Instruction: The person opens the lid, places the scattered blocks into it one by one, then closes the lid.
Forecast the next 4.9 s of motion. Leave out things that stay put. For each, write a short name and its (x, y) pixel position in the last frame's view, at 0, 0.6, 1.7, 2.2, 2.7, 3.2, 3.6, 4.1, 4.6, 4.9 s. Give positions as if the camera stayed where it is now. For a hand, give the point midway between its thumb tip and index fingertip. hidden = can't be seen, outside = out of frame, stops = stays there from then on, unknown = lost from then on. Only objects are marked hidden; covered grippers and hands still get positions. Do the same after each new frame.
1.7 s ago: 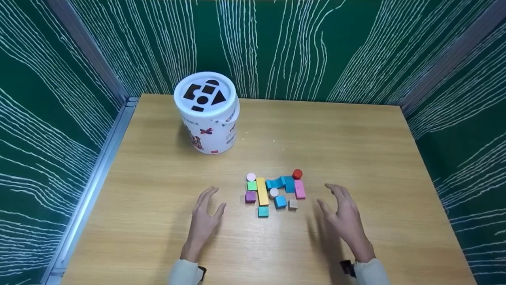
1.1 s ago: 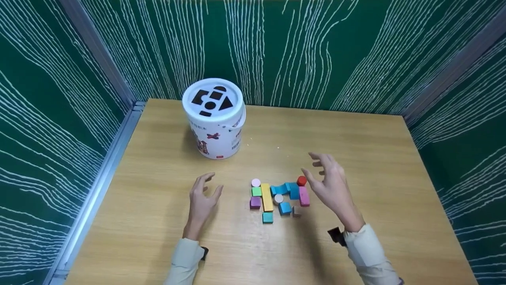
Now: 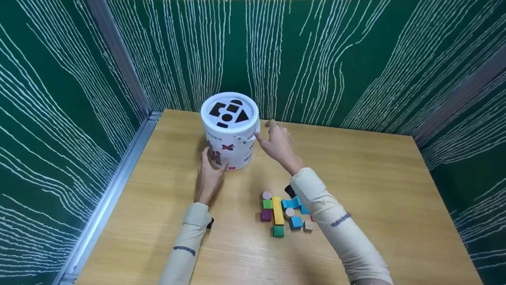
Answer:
white patterned toy bucket: (232, 142) (231, 140) (230, 139) (231, 138) (229, 137) (226, 142) (226, 172) (219, 200) (220, 206) (221, 205)
white shape-sorter lid: (229, 112) (229, 112) (229, 112) (229, 112) (228, 111) (223, 114) (221, 143) (216, 174) (215, 185) (216, 186)
left hand: (228, 153) (230, 148) (231, 147) (233, 144) (234, 141) (228, 150) (223, 182) (219, 213) (217, 222) (217, 222)
right hand: (270, 128) (264, 121) (262, 106) (247, 106) (244, 104) (241, 108) (235, 140) (226, 179) (225, 192) (226, 194)

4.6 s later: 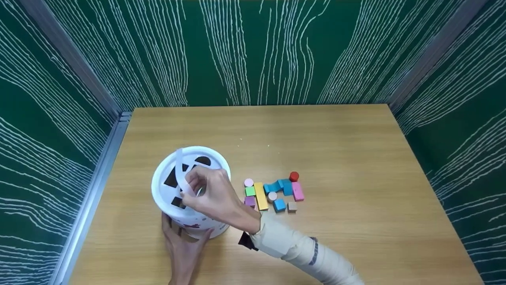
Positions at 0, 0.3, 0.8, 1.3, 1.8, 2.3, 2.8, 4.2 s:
left hand: (199, 217) (199, 217) (194, 217) (182, 213) (180, 207) stops
right hand: (196, 188) (197, 190) (221, 177) (242, 178) (233, 187) (228, 191) (226, 194) (227, 195)

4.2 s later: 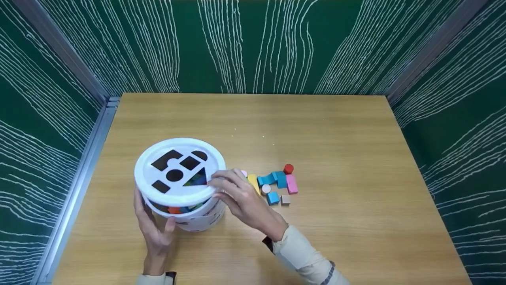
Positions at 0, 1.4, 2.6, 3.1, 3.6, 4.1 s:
white shape-sorter lid: (180, 170) (296, 199) (328, 204) stops
right hand: (220, 190) (334, 201) (363, 221) (360, 220) (355, 213) (336, 200)

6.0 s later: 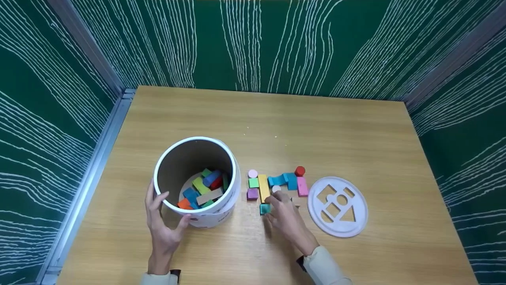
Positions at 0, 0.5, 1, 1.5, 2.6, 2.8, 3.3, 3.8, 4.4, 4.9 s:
dark green cube block: (265, 209) (263, 209) (263, 211) (263, 213) (256, 180) (252, 180) (236, 180) (224, 180) (218, 182) (214, 183)
right hand: (275, 207) (268, 210) (269, 211) (270, 211) (260, 179) (255, 179) (238, 180) (226, 181) (221, 184) (219, 185)

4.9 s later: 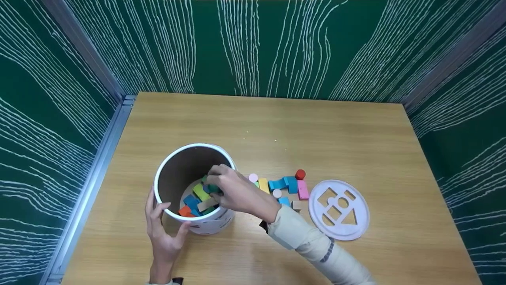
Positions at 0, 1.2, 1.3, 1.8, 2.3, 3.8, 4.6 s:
right hand: (219, 190) (218, 190) (218, 190) (224, 189) (238, 187) (285, 197) (301, 202)

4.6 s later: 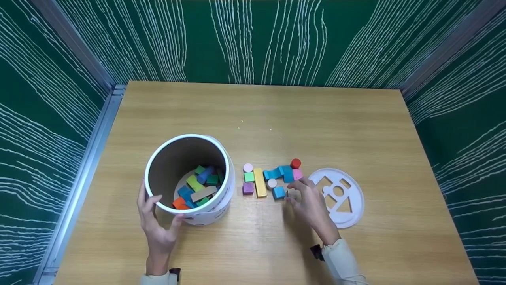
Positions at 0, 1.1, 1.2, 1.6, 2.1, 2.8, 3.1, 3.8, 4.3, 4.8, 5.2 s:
plain wooden cube block: (291, 194) (290, 195) (290, 196) (291, 198) (292, 199) (293, 201) (294, 199) (280, 184) (272, 183) (260, 176) (252, 171)
right hand: (297, 192) (298, 195) (298, 196) (298, 197) (300, 196) (302, 199) (302, 196) (289, 182) (282, 181) (271, 175) (263, 172)

